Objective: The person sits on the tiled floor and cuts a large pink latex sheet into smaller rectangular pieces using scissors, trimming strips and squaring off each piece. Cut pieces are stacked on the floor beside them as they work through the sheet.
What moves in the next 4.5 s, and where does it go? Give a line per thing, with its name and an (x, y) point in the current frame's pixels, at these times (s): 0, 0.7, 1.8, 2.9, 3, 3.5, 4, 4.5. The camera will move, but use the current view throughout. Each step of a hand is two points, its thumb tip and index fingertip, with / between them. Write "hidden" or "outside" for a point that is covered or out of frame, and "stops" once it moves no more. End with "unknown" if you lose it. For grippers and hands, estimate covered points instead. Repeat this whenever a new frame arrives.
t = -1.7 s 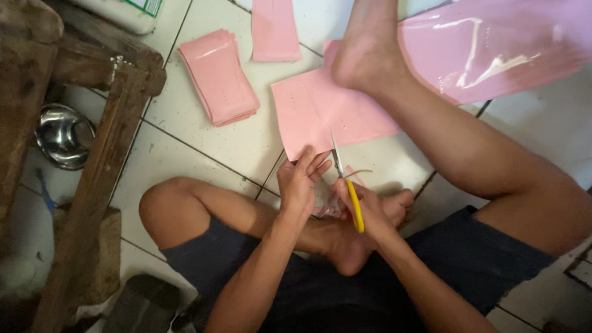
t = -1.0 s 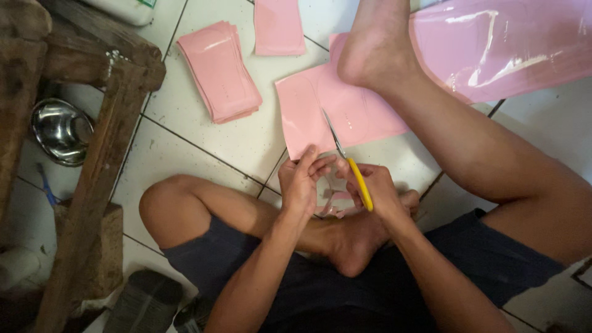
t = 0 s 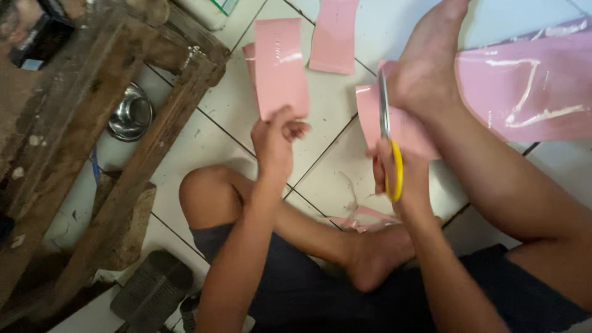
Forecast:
yellow and red scissors: (388, 141) (398, 217) (371, 202) (367, 177) (368, 176) (370, 153) (383, 137) (387, 182)
pink latex sheet: (398, 128) (398, 128) (367, 127) (367, 127) (367, 128) (367, 126) (391, 126) (391, 126)
small pink latex rectangle: (280, 69) (275, 80) (275, 80) (275, 80) (275, 80) (275, 80) (275, 80) hidden
small pink latex rectangle: hidden hidden hidden hidden hidden hidden (336, 122) (275, 73)
left hand: (287, 111)/(292, 112) (369, 146)/(373, 149) (346, 161)/(348, 156) (347, 162)/(349, 162) (347, 162)/(349, 163) (346, 160)/(349, 161) (335, 151)/(335, 141) (276, 103)/(277, 103)
right hand: (381, 143)/(371, 162) (393, 223)/(389, 237) (363, 206)/(361, 221) (361, 177)/(356, 197) (361, 177)/(354, 195) (363, 152)/(356, 178) (378, 140)/(364, 165) (380, 184)/(371, 196)

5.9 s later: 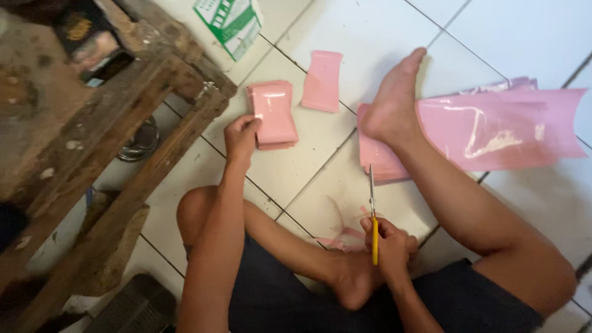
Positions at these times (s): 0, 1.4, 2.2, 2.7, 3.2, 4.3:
yellow and red scissors: (374, 215) (383, 224) (545, 146) (509, 121) outside (355, 222)
long pink latex sheet: (476, 132) (487, 134) (450, 147) (446, 139) (432, 138) (390, 155)
left hand: (260, 119)/(259, 116) (360, 150)/(361, 152) (322, 174)/(322, 169) (323, 173)/(322, 167) (336, 174)/(339, 171) (327, 184)/(330, 183)
right hand: (364, 221)/(363, 229) (371, 233)/(368, 231) (522, 157)/(530, 162) (490, 134)/(508, 132) outside (352, 223)/(340, 233)

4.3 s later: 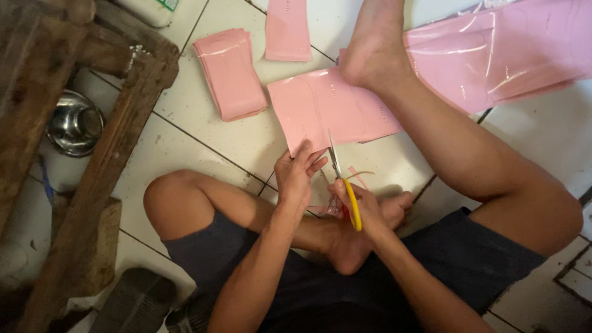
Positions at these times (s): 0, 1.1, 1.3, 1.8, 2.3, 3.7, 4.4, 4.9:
yellow and red scissors: (343, 181) (327, 121) (337, 104) (365, 169) (374, 219) (345, 159) (349, 130) (374, 188)
long pink latex sheet: (375, 102) (379, 103) (416, 79) (416, 79) (372, 97) (366, 104) (382, 100) (382, 100)
small pink latex rectangle: hidden hidden (276, 91) (231, 73) (231, 73) (231, 73) hidden hidden
left hand: (307, 144)/(312, 142) (308, 146)/(313, 148) (283, 136)/(287, 133) (249, 112)/(260, 115) (299, 136)/(306, 134) (310, 144)/(313, 143) (242, 100)/(248, 101) (294, 121)/(304, 128)
right hand: (340, 184)/(329, 194) (327, 128)/(325, 142) (331, 115)/(325, 134) (357, 175)/(351, 185) (370, 226)/(365, 243) (337, 163)/(343, 181) (341, 132)/(336, 151) (368, 194)/(362, 204)

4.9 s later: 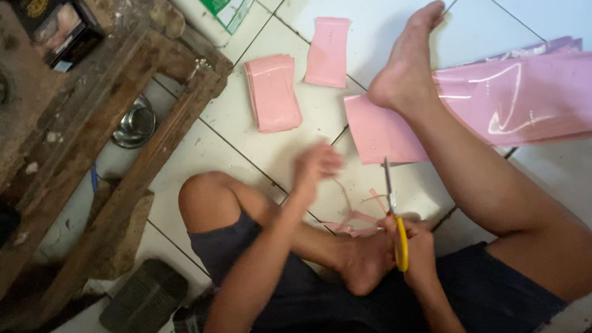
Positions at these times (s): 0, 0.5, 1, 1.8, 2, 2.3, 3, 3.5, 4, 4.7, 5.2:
yellow and red scissors: (394, 214) (390, 242) (367, 198) (365, 179) (365, 167) (380, 130) (393, 193) (391, 247) (375, 209) (370, 209) (372, 195)
long pink latex sheet: (407, 130) (385, 131) (381, 133) (380, 136) (379, 134) (398, 137) (398, 137) (371, 134) (365, 136) stops
small pink latex rectangle: hidden hidden hidden hidden hidden (330, 134) (274, 94) stops
left hand: (323, 142)/(331, 149) (343, 161)/(349, 165) (342, 165)/(346, 162) (341, 166)/(346, 165) (343, 165)/(348, 163) (327, 155)/(327, 142) (269, 125)/(281, 128) (334, 149)/(338, 149) (345, 162)/(348, 163) stops
right hand: (388, 219)/(381, 228) (394, 245)/(376, 259) (362, 200)/(356, 216) (360, 182)/(354, 201) (361, 166)/(357, 187) (373, 129)/(361, 148) (385, 199)/(378, 206) (382, 254)/(379, 275) (372, 212)/(354, 222) (364, 212)/(358, 226) (364, 196)/(360, 209)

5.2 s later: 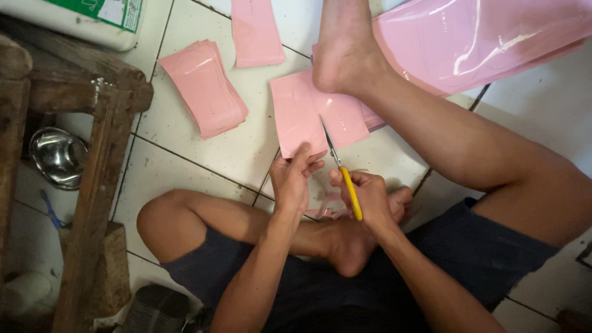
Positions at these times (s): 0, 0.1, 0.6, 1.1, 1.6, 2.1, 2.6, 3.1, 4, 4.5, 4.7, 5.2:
yellow and red scissors: (342, 167) (339, 161) (329, 140) (332, 139) (377, 178) (378, 179) (377, 173) (373, 168) (373, 168) (383, 174) (378, 172) (378, 176)
long pink latex sheet: (318, 112) (319, 111) (316, 110) (337, 109) (337, 109) (324, 111) (294, 136) (197, 82) (202, 87) stops
long pink latex sheet: (458, 46) (458, 46) (458, 46) (458, 46) (458, 46) (458, 46) (458, 46) (458, 46) (458, 46) (458, 46) (482, 34) (482, 33)
small pink latex rectangle: hidden hidden hidden (195, 73) (203, 85) (203, 85) (203, 85) hidden hidden hidden hidden hidden
left hand: (305, 146)/(309, 142) (305, 146)/(309, 143) (305, 146)/(310, 148) (221, 115)/(223, 113) (251, 123)/(265, 122) (316, 118)/(313, 117) (287, 146)/(291, 143) (194, 88)/(195, 85) (300, 112)/(286, 89) (353, 79)/(336, 73) (353, 75)/(346, 75) (324, 86)/(325, 92)
right hand: (333, 172)/(334, 185) (332, 167)/(335, 183) (323, 144)/(322, 164) (325, 146)/(320, 162) (369, 190)/(369, 193) (368, 190)/(367, 190) (370, 180)/(366, 183) (368, 172)/(362, 181) (366, 178)/(362, 183) (370, 183)/(368, 184) (366, 182)/(364, 184) (368, 184)/(363, 185)

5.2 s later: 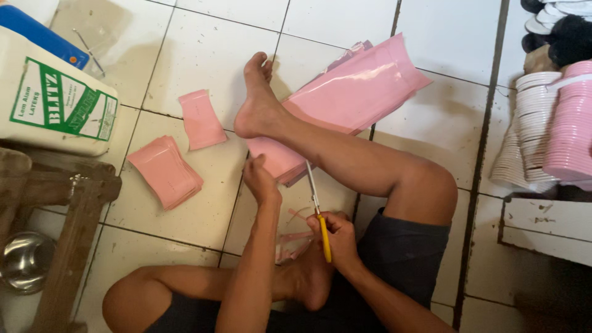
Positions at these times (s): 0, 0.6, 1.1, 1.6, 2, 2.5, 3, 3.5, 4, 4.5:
yellow and red scissors: (319, 213) (312, 227) (290, 219) (291, 214) (274, 202) (256, 172) (301, 203) (314, 228) (308, 238) (292, 219)
long pink latex sheet: (342, 102) (320, 115) (322, 119) (320, 122) (319, 120) (325, 113) (325, 113) (325, 113) (319, 115) (316, 119)
left hand: (262, 155)/(264, 160) (251, 196)/(255, 191) (249, 202)/(252, 199) (249, 204)/(252, 202) (250, 202)/(256, 205) (185, 197)/(193, 195) (182, 190)/(190, 189) (270, 187)/(277, 191) (255, 196)/(261, 194) (254, 202)/(259, 198)
right hand: (312, 221)/(310, 224) (311, 230)/(312, 249) (287, 221)/(285, 236) (285, 222)/(295, 233) (270, 208)/(281, 222) (251, 177)/(256, 193) (296, 209)/(298, 221) (310, 238)/(314, 249) (311, 236)/(301, 261) (287, 225)/(290, 236)

